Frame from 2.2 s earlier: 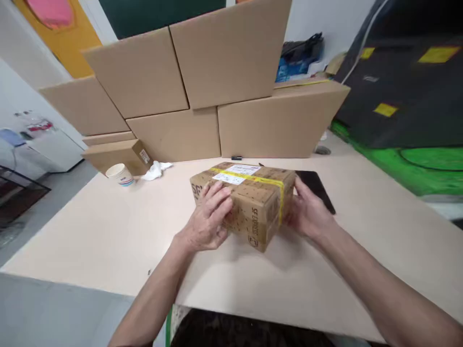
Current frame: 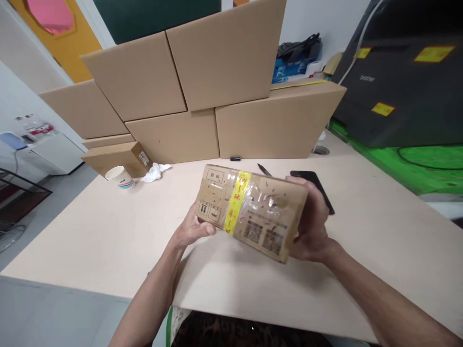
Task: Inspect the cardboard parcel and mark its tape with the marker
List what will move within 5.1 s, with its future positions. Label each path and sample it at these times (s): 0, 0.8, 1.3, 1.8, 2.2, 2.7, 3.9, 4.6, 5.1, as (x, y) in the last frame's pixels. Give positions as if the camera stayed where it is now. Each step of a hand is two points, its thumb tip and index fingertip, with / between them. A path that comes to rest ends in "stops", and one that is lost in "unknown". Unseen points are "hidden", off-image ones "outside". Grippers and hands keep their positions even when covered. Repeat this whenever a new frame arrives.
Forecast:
cardboard parcel with yellow tape: (250, 211) (234, 189) (242, 201) (241, 194) (230, 196) (226, 199) stops
black marker pen: (265, 172) (265, 172) (265, 172) (265, 172) (265, 172) (265, 176) (296, 172) (285, 177) (301, 194)
left hand: (214, 223)/(223, 191) (201, 190)/(198, 186) (203, 196)/(202, 187) (196, 184)/(200, 180) (204, 187)/(204, 180) stops

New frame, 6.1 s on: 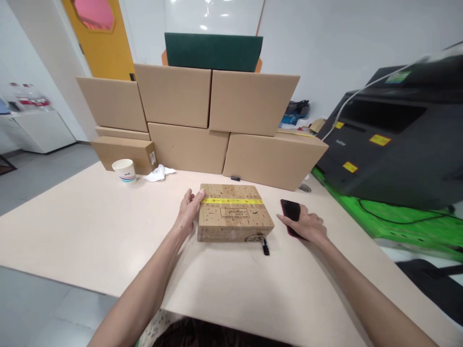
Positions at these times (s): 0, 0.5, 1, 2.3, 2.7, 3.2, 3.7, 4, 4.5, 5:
black marker pen: (265, 246) (265, 246) (265, 246) (280, 213) (300, 206) stops
black smartphone with red edge: (294, 218) (294, 219) (294, 208) (293, 200) (286, 200) (295, 209) (292, 210) (283, 209) (285, 204) (292, 205)
left hand: (203, 189)/(190, 189) (201, 192)/(173, 175) (254, 238)/(253, 210) (264, 222)/(253, 210) (265, 224)/(256, 210) (274, 233)/(266, 212) (275, 233)/(267, 215) (275, 230)/(266, 212) (266, 227)/(245, 203) (266, 232)/(251, 207)
right hand: (281, 213)/(300, 208) (286, 215)/(299, 209) (295, 205)/(297, 196) (272, 205)/(268, 202) (282, 205)/(271, 195) (280, 215)/(273, 201) (282, 215)/(273, 201) (279, 215)/(271, 201) (288, 211)/(279, 206) (290, 205)/(300, 210)

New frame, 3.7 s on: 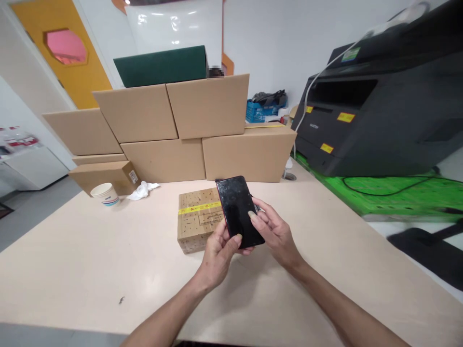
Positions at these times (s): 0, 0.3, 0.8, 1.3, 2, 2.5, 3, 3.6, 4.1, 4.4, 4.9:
cardboard parcel with yellow tape: (206, 219) (206, 219) (206, 219) (206, 219) (206, 219) (206, 219) (214, 216) (208, 217) (209, 212) (209, 206) (202, 209)
black marker pen: (242, 208) (242, 208) (242, 208) (242, 208) (242, 208) hidden hidden (250, 205) (251, 200) stops
black smartphone with red edge: (240, 212) (238, 211) (247, 204) (273, 199) (269, 202) stops
left hand: (244, 235)/(242, 216) (243, 232)/(240, 214) (236, 230)/(224, 207) (237, 235)/(228, 210) (237, 235)/(229, 212) (188, 214)/(178, 198) (184, 209)/(187, 206) (178, 210)/(183, 208) (180, 220)/(180, 204) (167, 216)/(175, 205) (159, 219)/(166, 208)
right hand: (252, 215)/(246, 201) (250, 215)/(246, 201) (257, 209)/(254, 204) (273, 200)/(283, 202) (271, 206)/(277, 207) (264, 201)/(259, 203) (253, 208)/(241, 210) (247, 217)/(244, 221) (250, 213)/(235, 210) (255, 215)/(242, 203) (250, 237)/(241, 212)

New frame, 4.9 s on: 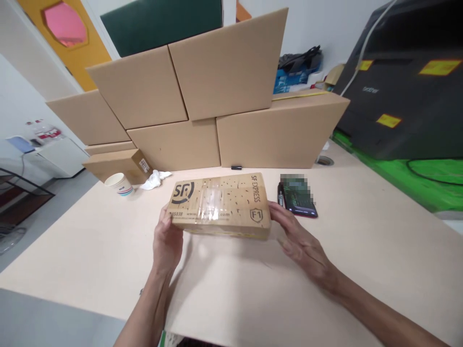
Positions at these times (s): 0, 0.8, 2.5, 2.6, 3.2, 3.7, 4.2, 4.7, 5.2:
cardboard parcel with yellow tape: (219, 205) (224, 195) (214, 189) (215, 190) (222, 179) (242, 178) (246, 179) (235, 178) (234, 195)
left hand: (170, 215)/(178, 201) (192, 212)/(185, 197) unknown
right hand: (279, 239)/(267, 208) (277, 214)/(260, 201) (248, 186)/(244, 178) (249, 189)/(244, 183) (245, 207)/(244, 205) (247, 211)/(249, 192) (254, 200)/(262, 190) (246, 190)/(254, 185) (262, 207)/(253, 186)

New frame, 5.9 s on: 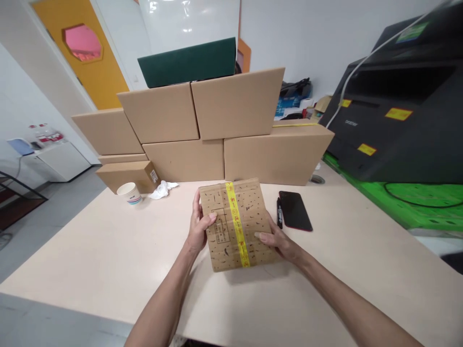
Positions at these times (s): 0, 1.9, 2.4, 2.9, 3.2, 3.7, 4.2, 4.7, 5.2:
cardboard parcel with yellow tape: (239, 225) (240, 239) (211, 238) (233, 204) (241, 210) (248, 212) (253, 206) (245, 209) (242, 209)
left hand: (215, 213)/(201, 189) (200, 202)/(211, 200) unknown

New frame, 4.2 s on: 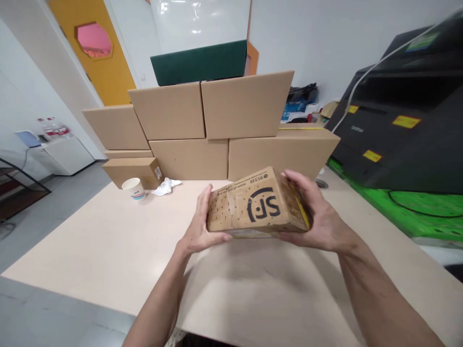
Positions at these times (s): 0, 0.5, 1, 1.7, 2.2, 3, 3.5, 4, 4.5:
cardboard parcel with yellow tape: (257, 204) (248, 209) (245, 208) (240, 194) (251, 210) (247, 214) (247, 207) (238, 205) (234, 203)
left hand: (230, 238)/(210, 185) (218, 216)/(202, 188) (223, 222)/(200, 184) (211, 220)/(198, 181) (231, 241)/(221, 193) (223, 225)/(212, 189) (223, 226)/(210, 186) (215, 210)/(195, 182) (210, 198)/(210, 194)
right hand: (273, 232)/(280, 173) (274, 199)/(273, 169) (261, 213)/(258, 180) (260, 216)/(268, 171) (269, 216)/(275, 167) (258, 243)/(250, 187) (268, 223)/(264, 181) (261, 205)/(256, 179) (265, 189)/(252, 186)

